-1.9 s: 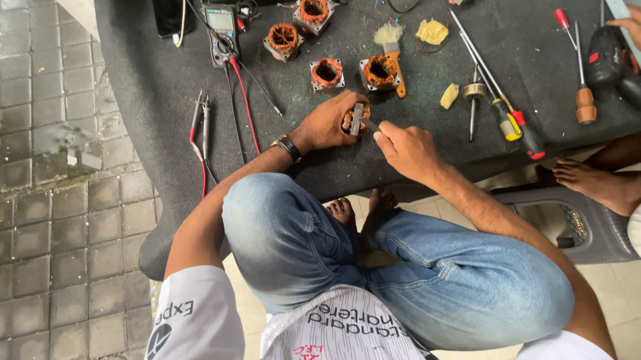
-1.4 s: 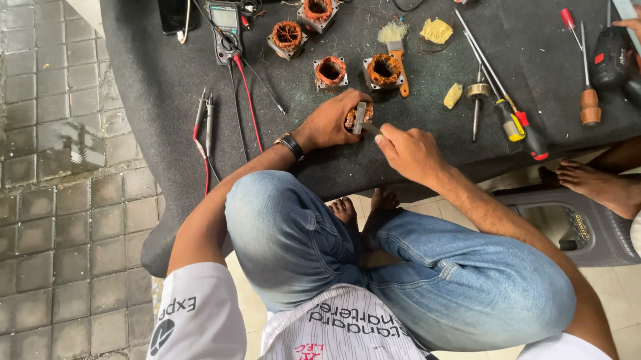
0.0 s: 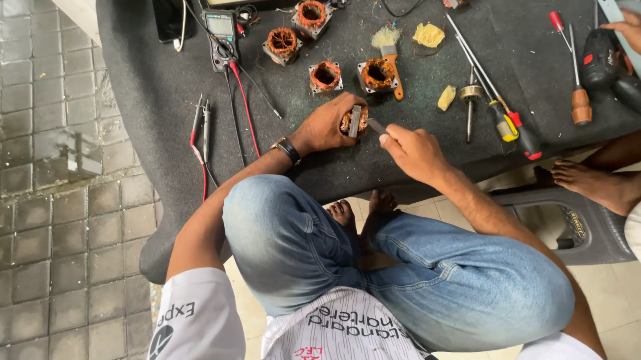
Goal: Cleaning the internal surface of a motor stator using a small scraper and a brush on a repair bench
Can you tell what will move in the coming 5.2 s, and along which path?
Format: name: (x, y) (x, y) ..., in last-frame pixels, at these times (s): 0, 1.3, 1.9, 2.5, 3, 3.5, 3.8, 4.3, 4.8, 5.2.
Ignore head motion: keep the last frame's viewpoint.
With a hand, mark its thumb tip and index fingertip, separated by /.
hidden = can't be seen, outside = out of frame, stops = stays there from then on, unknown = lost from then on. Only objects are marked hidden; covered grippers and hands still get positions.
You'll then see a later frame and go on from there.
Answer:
copper-wound motor stator: (354, 121) (352, 110) (348, 105) (352, 119) (333, 114) (326, 110) stops
scraper blade with yellow taped handle: (378, 127) (411, 108) (395, 118) (404, 117) (401, 112) (405, 109) (407, 109) (407, 108) (415, 102) (366, 104)
left hand: (355, 141)/(368, 104) (371, 132)/(363, 94) (366, 122)/(361, 80) (360, 143)/(367, 99) (348, 139)/(326, 109) (345, 126)/(313, 111) (337, 132)/(327, 89) (340, 133)/(320, 99) (345, 131)/(334, 100) (347, 125)/(331, 95)
right hand: (383, 138)/(395, 148) (428, 122)/(387, 104) (386, 124)/(377, 114) (394, 118)/(384, 109) (403, 109)/(386, 104) (407, 112)/(393, 105) (406, 115)/(421, 80) (404, 115)/(410, 87) (416, 101)/(413, 102) (370, 103)/(370, 116)

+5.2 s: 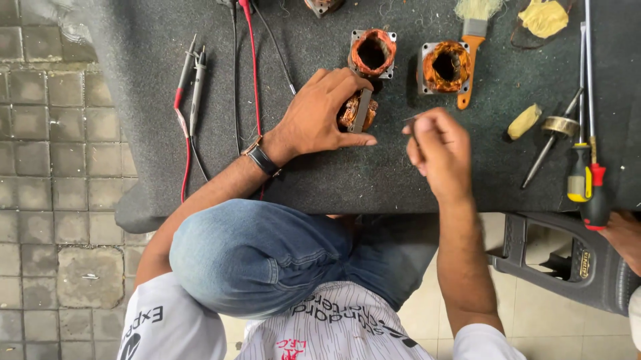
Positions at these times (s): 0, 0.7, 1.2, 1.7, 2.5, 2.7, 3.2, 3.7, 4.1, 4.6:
scraper blade with yellow taped handle: (413, 119) (361, 122) (356, 121) (366, 103) (358, 119) (365, 107) (358, 120) (352, 125) (366, 113) (364, 115)
left hand: (378, 145)/(369, 91) (371, 142)/(370, 90) (365, 139)/(369, 88) (369, 141)/(372, 89) (368, 138)/(374, 86) (371, 144)/(372, 91) stops
right hand: (419, 121)/(411, 135) (366, 123)/(372, 135) (363, 125)/(371, 137) (371, 104)/(380, 115) (362, 122)/(373, 132) (371, 109)/(381, 119) (364, 122)/(373, 135) (358, 127)/(368, 140) (371, 114)/(376, 127) (365, 119)/(375, 131)

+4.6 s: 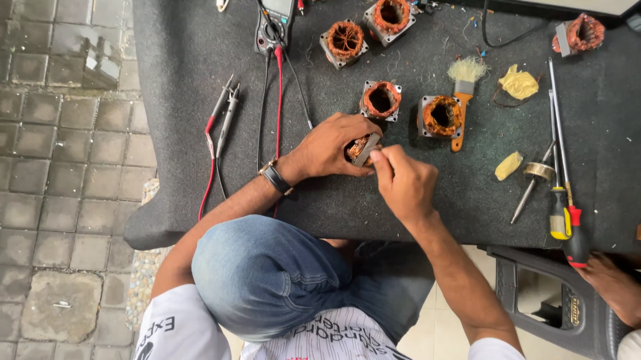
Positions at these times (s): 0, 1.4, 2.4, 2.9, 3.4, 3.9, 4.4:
scraper blade with yellow taped handle: (374, 149) (381, 135) (380, 136) (376, 136) (370, 142) (367, 148) (367, 153)
right hand: (374, 152)/(383, 163) (388, 137)/(391, 150) (385, 137)/(393, 149) (380, 139)/(388, 151) (374, 144)/(384, 157) (371, 151)/(380, 161) (371, 156)/(379, 165)

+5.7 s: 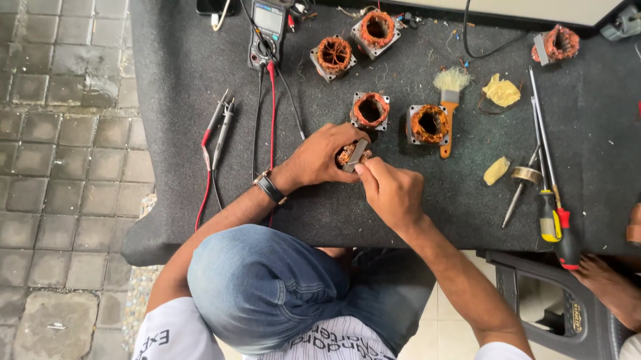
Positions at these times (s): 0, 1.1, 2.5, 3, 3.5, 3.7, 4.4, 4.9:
copper-wound motor stator: (354, 155) (352, 153) (349, 157) (351, 150) (346, 151) (351, 152) (341, 167) (329, 168)
scraper blade with yellow taped handle: (356, 164) (356, 159) hidden hidden hidden (420, 187) (418, 175) (419, 177)
left hand: (363, 182)/(371, 139) (362, 178)/(367, 136) (363, 178)/(369, 137) (364, 175)/(371, 135) (360, 175)/(361, 141) (370, 176)/(368, 137) (345, 149)/(340, 150) (320, 145)/(312, 151)

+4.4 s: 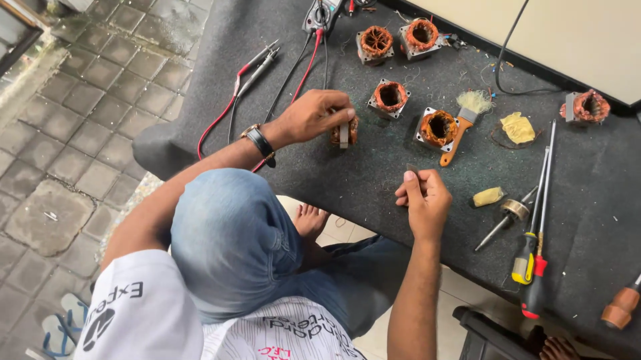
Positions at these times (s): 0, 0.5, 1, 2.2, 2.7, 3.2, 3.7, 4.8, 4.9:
copper-wound motor stator: (345, 131) (335, 131) (334, 160) (363, 154) stops
scraper blade with yellow taped handle: (412, 169) (412, 171) (415, 173) (387, 171) (380, 168) (374, 169) (372, 170) (370, 176) (368, 170)
left hand: (354, 114)/(349, 116) (334, 106)/(326, 112) (346, 158)/(349, 147) (356, 172)/(386, 148) (355, 180)/(378, 138) (354, 182)/(378, 142) stops
right hand: (410, 171)/(406, 181) (410, 172)/(407, 182) (412, 175)/(410, 184) (389, 175)/(385, 181) (382, 173)/(383, 181) (373, 176)/(376, 182) (369, 175)/(374, 182) stops

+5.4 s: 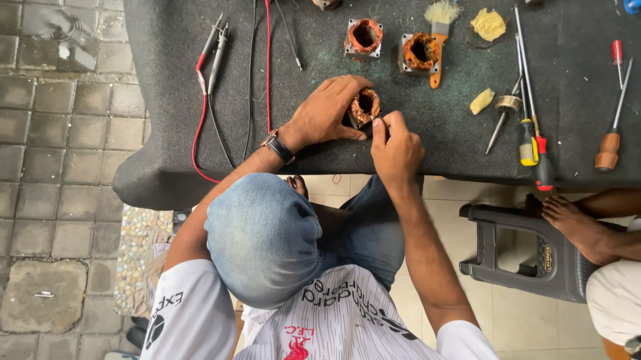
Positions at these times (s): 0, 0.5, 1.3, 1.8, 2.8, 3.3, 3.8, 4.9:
scraper blade with yellow taped handle: (374, 118) (375, 118) (376, 115) (374, 117) (372, 117) (371, 120) (370, 118) (381, 137)
right hand: (374, 123)/(380, 129) (375, 123)/(382, 129) (373, 125)/(380, 129) (372, 124)/(378, 131) (370, 126)/(377, 131) (370, 127)/(376, 132) (367, 128)/(374, 133) (385, 143)/(388, 135)

